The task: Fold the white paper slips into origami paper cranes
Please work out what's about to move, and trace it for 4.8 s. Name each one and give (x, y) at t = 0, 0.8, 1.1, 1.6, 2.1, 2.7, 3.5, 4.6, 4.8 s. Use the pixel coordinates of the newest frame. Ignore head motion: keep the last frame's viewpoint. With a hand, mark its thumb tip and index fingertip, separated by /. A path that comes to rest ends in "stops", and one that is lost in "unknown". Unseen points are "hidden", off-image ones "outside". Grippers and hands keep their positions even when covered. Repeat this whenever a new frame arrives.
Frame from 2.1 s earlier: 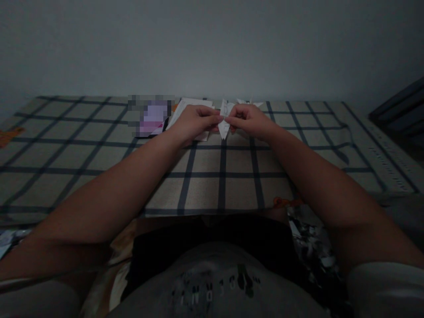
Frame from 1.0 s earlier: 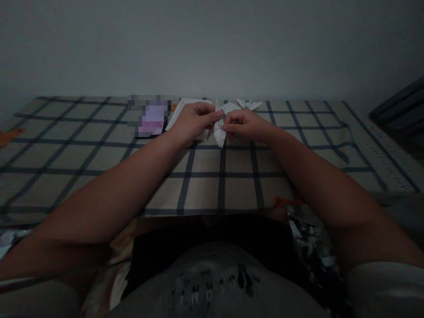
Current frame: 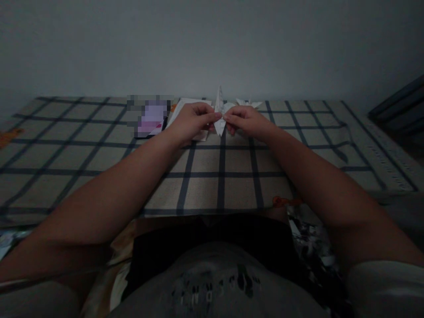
left hand: (224, 116)/(214, 120) (227, 118)/(221, 122) (223, 118)/(216, 114) (223, 119)/(222, 117) (222, 120)/(223, 120) (221, 118)/(217, 119) (222, 121)/(217, 116) (223, 119)/(219, 120) (224, 120)/(220, 121)
right hand: (219, 117)/(228, 125) (220, 111)/(229, 116) stops

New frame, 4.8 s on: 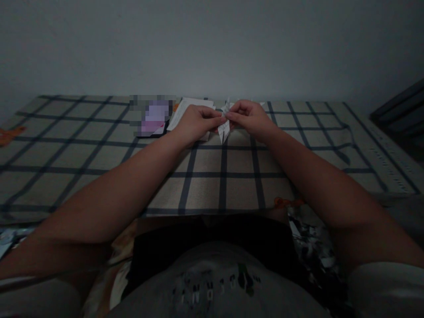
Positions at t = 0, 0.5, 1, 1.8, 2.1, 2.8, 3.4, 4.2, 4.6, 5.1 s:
folded white paper slip: (225, 121) (223, 116) (224, 113) (225, 113) (224, 113) (224, 114) (224, 113) stops
left hand: (226, 120)/(222, 121) (226, 118)/(219, 121) (227, 110)/(224, 115) (223, 116)/(219, 111) (224, 116)/(218, 111) (225, 114)/(217, 104) (226, 115)/(218, 108) (224, 114)/(219, 110) (222, 113)/(218, 111) (221, 115)/(217, 116)
right hand: (219, 114)/(229, 116) (222, 116)/(226, 107) (222, 108)/(228, 110) (221, 113)/(228, 113) (221, 115)/(226, 110) (223, 112)/(229, 110) (220, 114)/(225, 111) (221, 111)/(224, 109) (221, 112)/(226, 114) (220, 113)/(225, 113)

